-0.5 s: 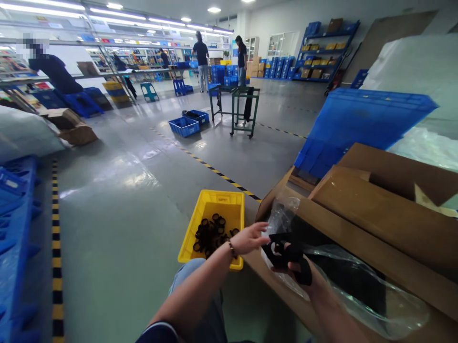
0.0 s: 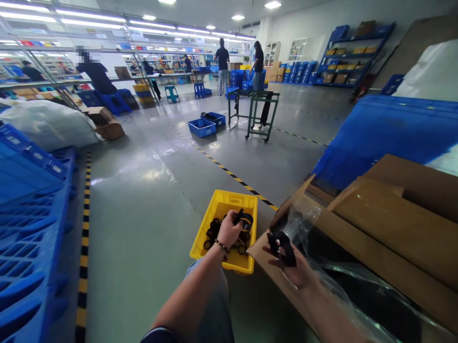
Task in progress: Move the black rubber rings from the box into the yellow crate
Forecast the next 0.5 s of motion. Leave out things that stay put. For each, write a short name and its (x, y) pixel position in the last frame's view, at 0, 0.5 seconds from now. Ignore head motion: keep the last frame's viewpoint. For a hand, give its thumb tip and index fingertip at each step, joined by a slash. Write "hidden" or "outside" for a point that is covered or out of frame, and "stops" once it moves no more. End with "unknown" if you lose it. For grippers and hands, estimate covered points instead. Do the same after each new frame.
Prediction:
bunch of black rubber rings: (281, 248) (253, 221)
left hand: (242, 222)/(241, 216) (210, 221)/(206, 217)
right hand: (281, 247)/(276, 239) (248, 223)/(251, 213)

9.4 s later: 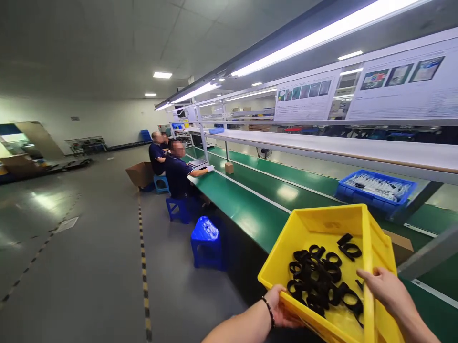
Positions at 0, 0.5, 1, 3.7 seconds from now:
yellow plastic crate: (331, 274) (306, 222) (289, 201) (291, 211)
pile of black rubber rings: (320, 279) (298, 228) (286, 206) (273, 212)
left hand: (288, 291)/(298, 301) (256, 243)/(258, 246) (242, 215)/(243, 215) (280, 206)/(281, 209)
right hand: (356, 266)/(368, 281) (321, 213)/(324, 216) (297, 200)/(298, 200) (267, 209)/(276, 219)

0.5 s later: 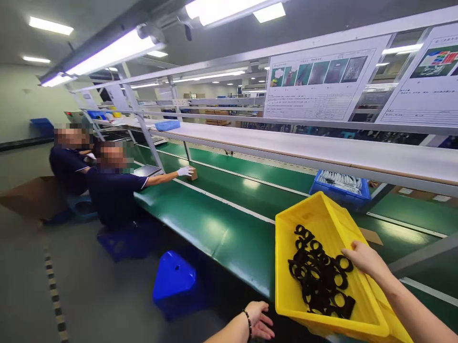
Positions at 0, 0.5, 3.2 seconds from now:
yellow plastic crate: (331, 267) (305, 241) (292, 236)
pile of black rubber rings: (318, 273) (297, 243) (267, 238)
left hand: (263, 306)/(266, 310) (229, 254)/(231, 252) (275, 229)/(275, 231)
right hand: (343, 247)/(349, 254) (310, 234)/(310, 233) (260, 235)/(270, 244)

